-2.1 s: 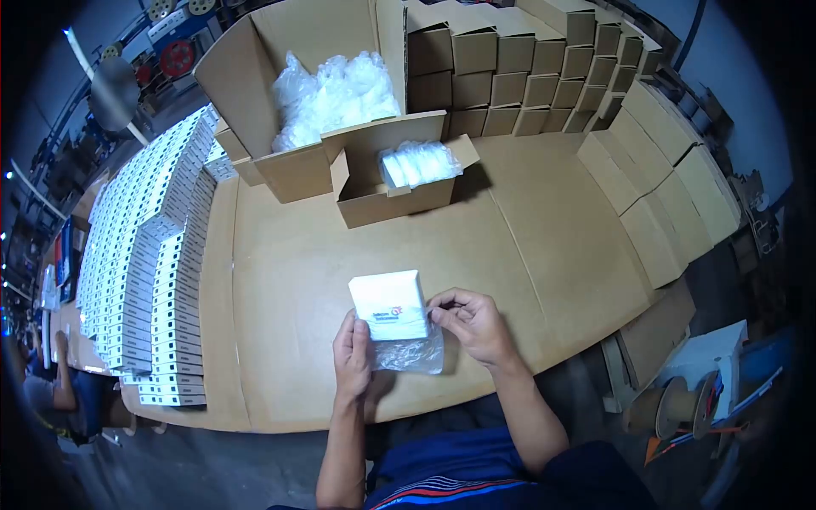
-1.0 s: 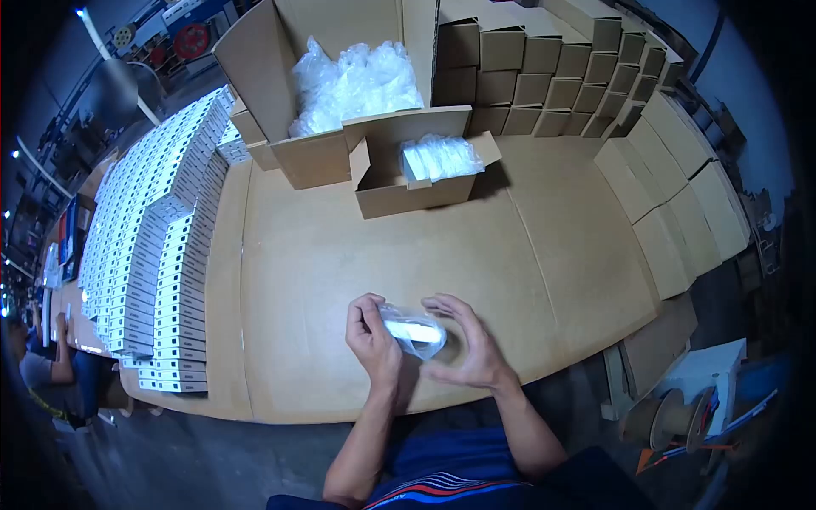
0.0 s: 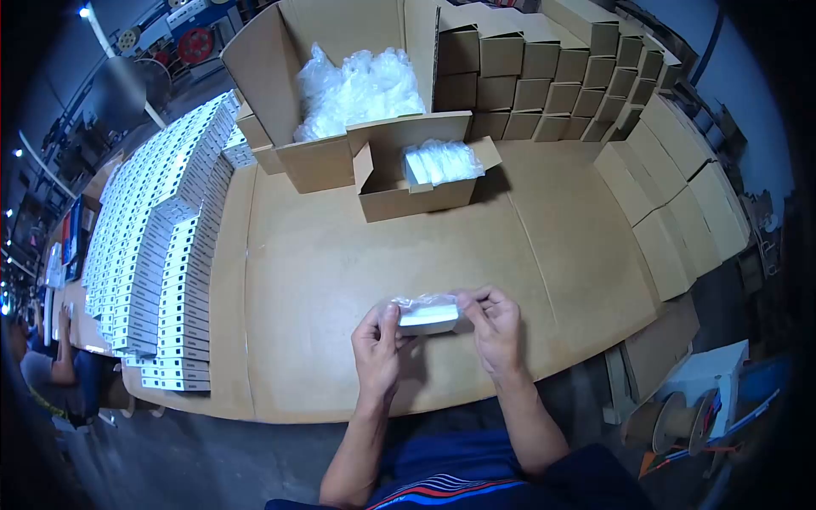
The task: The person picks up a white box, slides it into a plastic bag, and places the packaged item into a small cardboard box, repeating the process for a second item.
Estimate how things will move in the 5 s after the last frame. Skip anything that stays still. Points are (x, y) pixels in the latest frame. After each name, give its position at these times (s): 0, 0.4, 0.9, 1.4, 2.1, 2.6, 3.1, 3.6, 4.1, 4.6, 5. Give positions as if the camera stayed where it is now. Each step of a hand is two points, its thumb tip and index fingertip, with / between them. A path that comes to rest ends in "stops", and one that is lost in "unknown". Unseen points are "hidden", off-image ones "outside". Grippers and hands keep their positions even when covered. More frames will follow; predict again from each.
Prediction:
white product box: (427, 317) (425, 323) (428, 319) (418, 308) (406, 157) (409, 169) (404, 170) stops
clear plastic bag: (426, 314) (425, 319) (425, 321) (416, 309) (403, 152) (408, 166) (404, 167) stops
white product box: hidden hidden hidden hidden hidden hidden hidden hidden (161, 203) (162, 218) (279, 159)
left hand: (388, 304)/(406, 303) (380, 304)/(396, 313) (418, 332)/(414, 304) (405, 310)/(405, 301) (375, 218)/(355, 180) (375, 229)/(350, 186) (378, 236)/(352, 189) (233, 228)/(213, 207) (170, 220)/(155, 196) (172, 239)/(164, 225) (252, 178)/(244, 172)
right hand: (458, 301)/(452, 299) (436, 333)/(433, 309) (437, 330)/(437, 308) (442, 313)/(438, 295) (405, 173)/(411, 166) (406, 178)/(414, 174) (405, 178)/(414, 177) (285, 203)/(271, 169) (192, 198)/(167, 173) (181, 215)/(178, 193) (293, 173)/(280, 179)

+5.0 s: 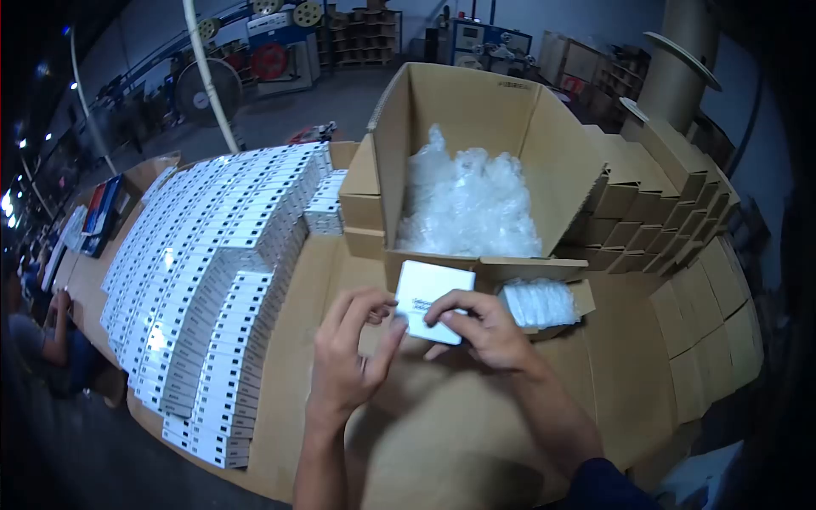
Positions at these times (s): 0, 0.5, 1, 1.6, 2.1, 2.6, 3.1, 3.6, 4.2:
white product box: (433, 301) (516, 152) (509, 148) (539, 150) (583, 332) (562, 441) (549, 445) stops
clear plastic bag: hidden (437, 164) (470, 153) (489, 151) (541, 355) (521, 482) (512, 479) (525, 479) (519, 479)
left hand: (403, 319)/(392, 308) (435, 155)/(425, 139) (479, 150)/(472, 139) (462, 139)/(430, 131) (509, 349)/(503, 358) (507, 464)/(498, 460) (482, 471)/(470, 465) (518, 466)/(522, 466) (513, 462)/(507, 456)
right hand: (441, 317)/(425, 319) (498, 173)/(495, 153) (487, 155)/(489, 162) (520, 157)/(518, 161) (572, 364)/(562, 355) (550, 466)/(552, 452) (534, 468)/(534, 459) (532, 470)/(533, 463) (526, 473)/(533, 465)

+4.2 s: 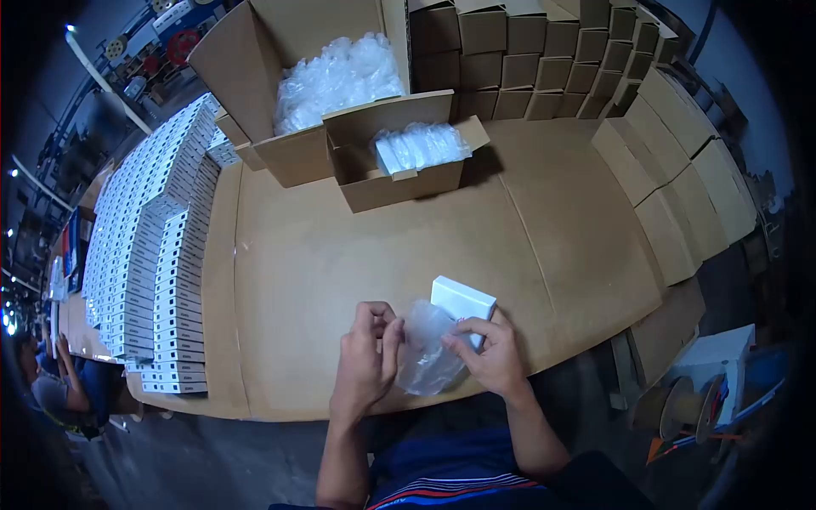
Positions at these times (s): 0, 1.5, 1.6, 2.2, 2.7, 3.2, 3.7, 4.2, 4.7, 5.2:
white product box: (462, 310) (440, 294) (434, 300) (413, 311) (402, 300) (405, 307) (413, 320) (409, 312) (412, 321) (421, 320)
clear plastic bag: (427, 349) (419, 353) (417, 352) (422, 348) (421, 344) (421, 352) (425, 360) (415, 341) (404, 316) (416, 318)
left hand: (399, 321)/(389, 314) (435, 373)/(408, 327) (434, 369)/(406, 325) (433, 366)/(409, 324) (435, 355)/(409, 316) (423, 354)/(403, 318) (374, 324)/(401, 312) (361, 309)/(373, 282) (344, 306)/(351, 269) (393, 318)/(400, 295)
right hand: (445, 344)/(454, 333) (464, 307)/(459, 285) (461, 316)/(452, 302) (456, 320)/(441, 331) (431, 296)/(402, 280) (421, 281)/(426, 267) (428, 290)/(434, 284) (446, 309)/(443, 300) (429, 326)/(434, 293) (428, 331)/(427, 316)

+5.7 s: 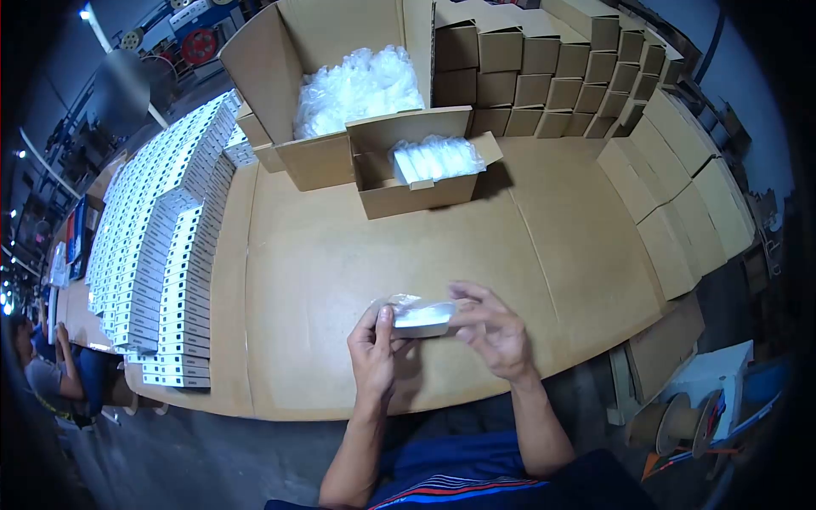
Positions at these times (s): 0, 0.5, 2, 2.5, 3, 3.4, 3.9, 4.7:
white product box: (422, 320) (429, 328) (391, 154) (394, 165) stops
clear plastic bag: (420, 316) (425, 324) (389, 149) (393, 162) stops
white product box: hidden hidden hidden hidden hidden (164, 197) (170, 208) (353, 83)
left hand: (384, 307)/(401, 302) (390, 317)/(384, 285) (379, 227)/(362, 185) (376, 229)/(360, 187) (275, 235)/(242, 199) (176, 207)/(157, 179) (169, 219)/(162, 203) (299, 94)/(302, 85)
right hand: (454, 332)/(451, 312) (442, 340)/(439, 316) (392, 171)/(396, 159) (398, 177)/(401, 176) (343, 204)/(350, 153) (199, 189)/(173, 157) (193, 183)/(171, 162) (354, 100)/(340, 96)

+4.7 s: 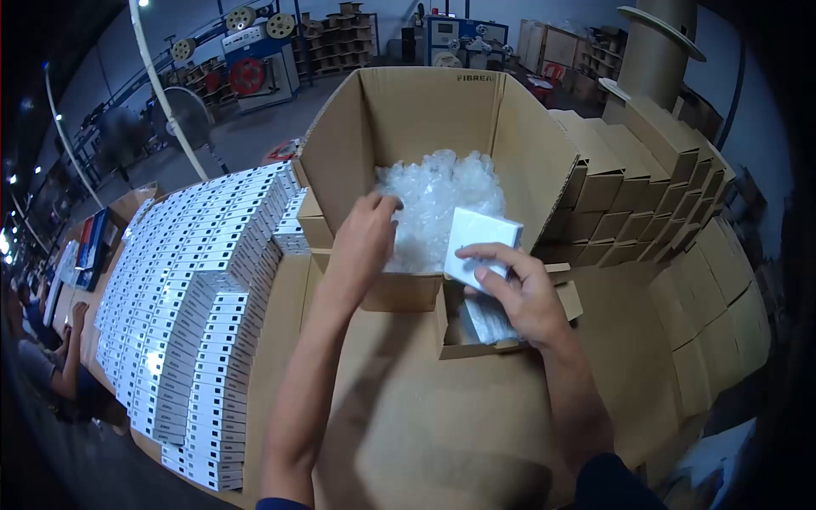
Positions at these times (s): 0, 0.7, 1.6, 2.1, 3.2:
white product box: (481, 250) (485, 174) (559, 420) (557, 443) (558, 468)
clear plastic bag: hidden (434, 171) (517, 449) (519, 480) (502, 499)
left hand: (392, 222)/(397, 211) (420, 174)/(409, 163) (503, 457)/(511, 445) (499, 488)/(496, 469) (489, 478)/(480, 479)
right hand: (479, 273)/(461, 260) (452, 196)/(458, 169) (534, 442)/(543, 437) (556, 456)/(546, 457) (532, 508)/(541, 481)

